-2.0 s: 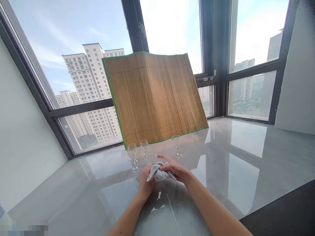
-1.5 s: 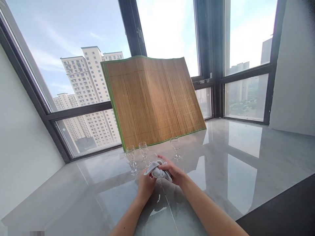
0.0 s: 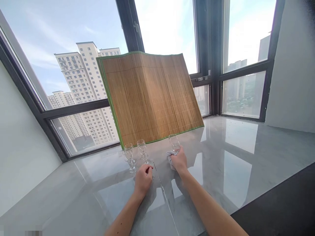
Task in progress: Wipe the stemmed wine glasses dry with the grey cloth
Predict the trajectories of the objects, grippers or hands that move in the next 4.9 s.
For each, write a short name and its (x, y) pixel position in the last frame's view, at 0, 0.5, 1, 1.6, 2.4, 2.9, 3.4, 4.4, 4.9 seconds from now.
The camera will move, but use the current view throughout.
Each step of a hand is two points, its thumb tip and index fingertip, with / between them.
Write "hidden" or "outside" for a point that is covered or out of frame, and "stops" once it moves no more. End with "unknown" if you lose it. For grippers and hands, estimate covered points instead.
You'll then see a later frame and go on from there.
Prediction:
grey cloth: (172, 159) (171, 160) (171, 160) (173, 159) (173, 152) (161, 158) (158, 167) (158, 158) (162, 156)
stemmed wine glass: (130, 160) (130, 160) (130, 160) (130, 160) (130, 160) (130, 159) (130, 158) (153, 165) (155, 162)
left hand: (150, 168)/(153, 169) (150, 168)/(154, 170) (150, 168)/(154, 170) (150, 168)/(154, 170) (134, 163)/(131, 157) (131, 164)/(121, 161) (133, 165)/(127, 161) (152, 172)/(152, 167) (154, 168)/(152, 163)
right hand: (172, 155)/(177, 144) (171, 156)/(179, 143) (170, 157)/(172, 143) (173, 157)/(176, 147) (173, 152)/(184, 143) (161, 159)/(164, 146) (160, 169)/(157, 152) (160, 160)/(160, 144) (166, 157)/(164, 144)

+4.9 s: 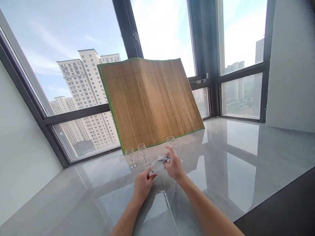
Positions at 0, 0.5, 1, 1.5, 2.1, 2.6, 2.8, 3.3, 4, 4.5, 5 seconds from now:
grey cloth: (164, 160) (167, 168) (168, 159) (168, 159) (163, 160) (168, 157) (165, 161) (164, 171) (163, 163) (157, 178) (161, 168)
stemmed wine glass: (157, 167) (160, 171) (161, 169) (160, 167) (156, 165) (160, 165) (156, 163) (156, 173) (150, 163) (156, 177) (157, 166)
left hand: (155, 173)/(154, 167) (156, 178)/(156, 174) (160, 177)/(157, 184) (157, 174)/(153, 181) (153, 171)/(153, 178) (156, 173)/(154, 180) (154, 171)/(153, 178) (147, 175)/(153, 175) (153, 169)/(151, 178) (157, 175)/(162, 173) (145, 176)/(149, 170)
right hand: (168, 161)/(166, 147) (166, 168)/(163, 153) (167, 158)/(168, 147) (168, 158)/(169, 149) (162, 160)/(163, 150) (169, 157)/(169, 148) (166, 159)/(167, 150) (167, 171)/(161, 158) (162, 162)/(165, 151) (157, 174)/(154, 160) (160, 163)/(162, 151)

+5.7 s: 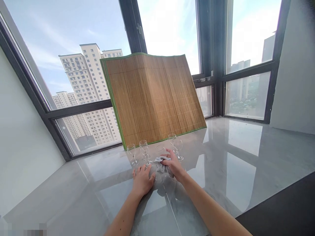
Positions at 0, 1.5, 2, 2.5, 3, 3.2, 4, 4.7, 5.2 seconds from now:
grey cloth: (161, 163) (180, 160) (179, 164) (186, 164) (153, 161) (156, 162) (165, 160) (165, 159) (161, 164)
stemmed wine glass: (164, 157) (185, 155) stops
stemmed wine glass: (145, 155) (144, 158) (144, 159) (145, 159) (151, 160) (154, 162) (160, 167) (154, 160) (156, 163)
left hand: (153, 173)/(151, 166) (147, 167)/(142, 164) (149, 169)/(146, 167) (148, 168)/(148, 168) (147, 168)/(150, 169) (149, 169)/(152, 170) (150, 172)/(154, 176) (149, 167)/(149, 173) (149, 168)/(152, 169)
right hand: (161, 161)/(165, 150) (181, 158)/(188, 149) (178, 161)/(182, 147) (186, 162)/(200, 151) (158, 164)/(152, 151) (161, 165)/(154, 151) (171, 161)/(167, 147) (170, 162)/(167, 148) (165, 164)/(162, 150)

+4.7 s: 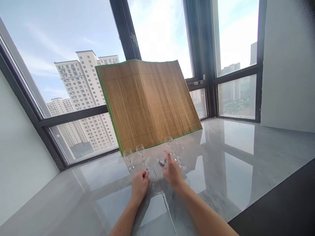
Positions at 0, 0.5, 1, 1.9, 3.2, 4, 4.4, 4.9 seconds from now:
grey cloth: (162, 163) (158, 168) (161, 162) (156, 171) (165, 176) (162, 165) (157, 179) (157, 178)
stemmed wine glass: (152, 165) (154, 168) (154, 165) (155, 164) (155, 175) (147, 162) (155, 174) (155, 172)
left hand: (147, 172)/(147, 179) (147, 174)/(150, 174) (147, 177)/(151, 176) (151, 177)/(154, 176) (143, 176)/(151, 176) (145, 172)/(147, 173) (150, 174)/(152, 176) (150, 176)/(154, 174)
right hand: (167, 166)/(164, 152) (162, 168)/(159, 154) (164, 163)/(162, 155) (163, 171)/(160, 158) (166, 172)/(163, 160) (163, 163)/(166, 154) (154, 176)/(157, 158) (155, 174)/(158, 159)

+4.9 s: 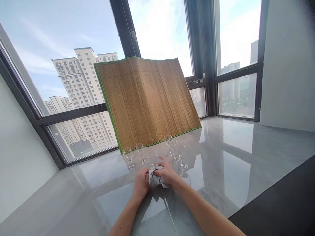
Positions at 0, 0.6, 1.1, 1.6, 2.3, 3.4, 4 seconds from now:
grey cloth: (156, 176) (158, 168) (154, 181) (157, 172) (158, 168) (157, 171) (157, 165)
stemmed wine glass: (154, 170) (155, 170) (155, 160) (158, 154) (160, 152) (160, 149) (160, 149)
stemmed wine glass: (128, 158) (128, 158) (128, 158) (128, 158) (128, 160) (138, 160) (151, 167)
left hand: (149, 174)/(153, 172) (148, 176)/(153, 177) (139, 174)/(140, 171) (136, 173)/(135, 167) (133, 170)/(131, 174) (141, 167)/(142, 174) (143, 171)/(146, 173)
right hand: (154, 172)/(158, 157) (160, 166)/(162, 153) (158, 178)/(151, 169) (160, 169)/(157, 163) (163, 166)/(159, 159) (161, 172)/(156, 159) (161, 167)/(156, 155)

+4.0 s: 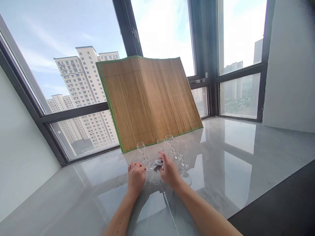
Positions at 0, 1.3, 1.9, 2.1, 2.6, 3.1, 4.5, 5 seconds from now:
grey cloth: (158, 164) (161, 163) (160, 163) (163, 160) (162, 162) (165, 159) (156, 177) (162, 166)
stemmed wine glass: (152, 166) (155, 163) (155, 168) (156, 168) (153, 160) (155, 165) (155, 172) (163, 155)
left hand: (144, 170)/(147, 171) (146, 169)/(149, 170) (144, 170)/(148, 173) (144, 168)/(149, 168) (147, 168)/(147, 169) (142, 168)/(147, 169) (151, 174)/(155, 174) (148, 173)/(151, 168)
right hand: (162, 166)/(158, 154) (161, 161)/(165, 149) (163, 164)/(159, 152) (165, 161)/(164, 149) (162, 161)/(164, 151) (166, 161)/(164, 151) (154, 174)/(154, 158) (162, 162)/(169, 150)

